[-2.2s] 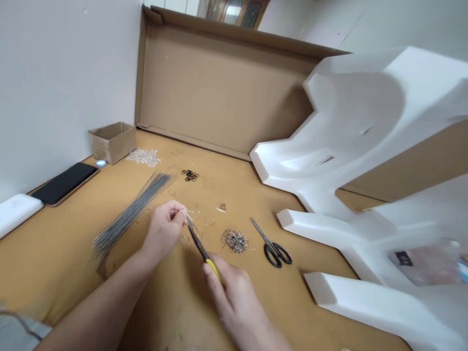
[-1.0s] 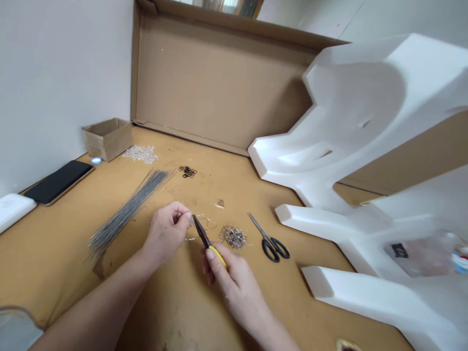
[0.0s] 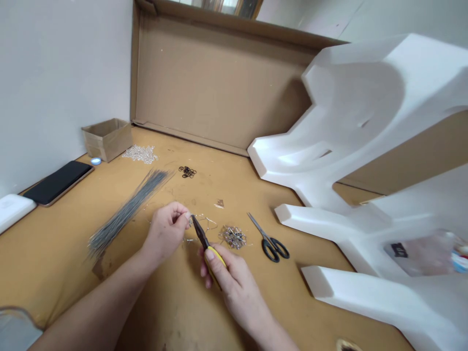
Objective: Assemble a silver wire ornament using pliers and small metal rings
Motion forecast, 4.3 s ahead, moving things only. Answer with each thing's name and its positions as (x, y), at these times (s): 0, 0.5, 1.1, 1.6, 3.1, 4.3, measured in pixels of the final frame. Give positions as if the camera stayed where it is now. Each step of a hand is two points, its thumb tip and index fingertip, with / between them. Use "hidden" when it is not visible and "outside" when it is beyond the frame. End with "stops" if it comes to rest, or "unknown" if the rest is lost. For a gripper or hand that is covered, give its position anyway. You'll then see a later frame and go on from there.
right hand: (206, 245)/(203, 272) (206, 244)/(200, 263) (205, 244)/(196, 260) (205, 246)/(197, 259) (206, 243)/(197, 258) (202, 249)/(200, 263)

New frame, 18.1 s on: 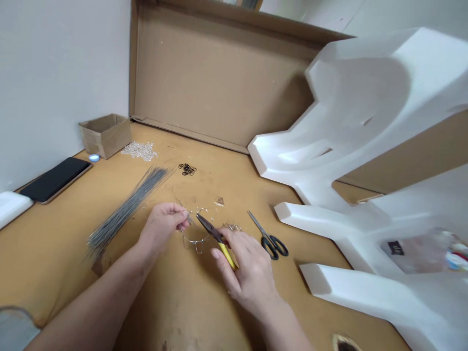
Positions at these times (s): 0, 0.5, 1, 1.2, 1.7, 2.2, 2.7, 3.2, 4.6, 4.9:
right hand: (217, 248)/(215, 235) (215, 238)/(217, 230) (212, 240)/(216, 227) (214, 239)/(214, 226) (220, 238)/(214, 226) (225, 236)/(216, 223) (225, 238)/(214, 225) (226, 239)/(215, 226) (225, 238)/(218, 228) (217, 237)/(218, 226)

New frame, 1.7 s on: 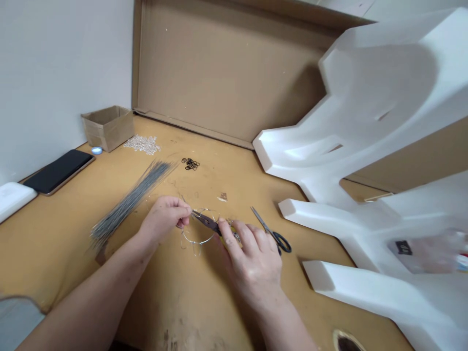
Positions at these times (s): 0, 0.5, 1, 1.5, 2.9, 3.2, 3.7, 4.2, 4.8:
right hand: (223, 233)/(217, 221) (229, 231)/(220, 218) (228, 233)/(218, 219) (230, 234)/(219, 221) (229, 233)/(222, 223) (221, 231)/(222, 220) (219, 235)/(217, 222) (215, 235)/(209, 230) (215, 236)/(208, 232)

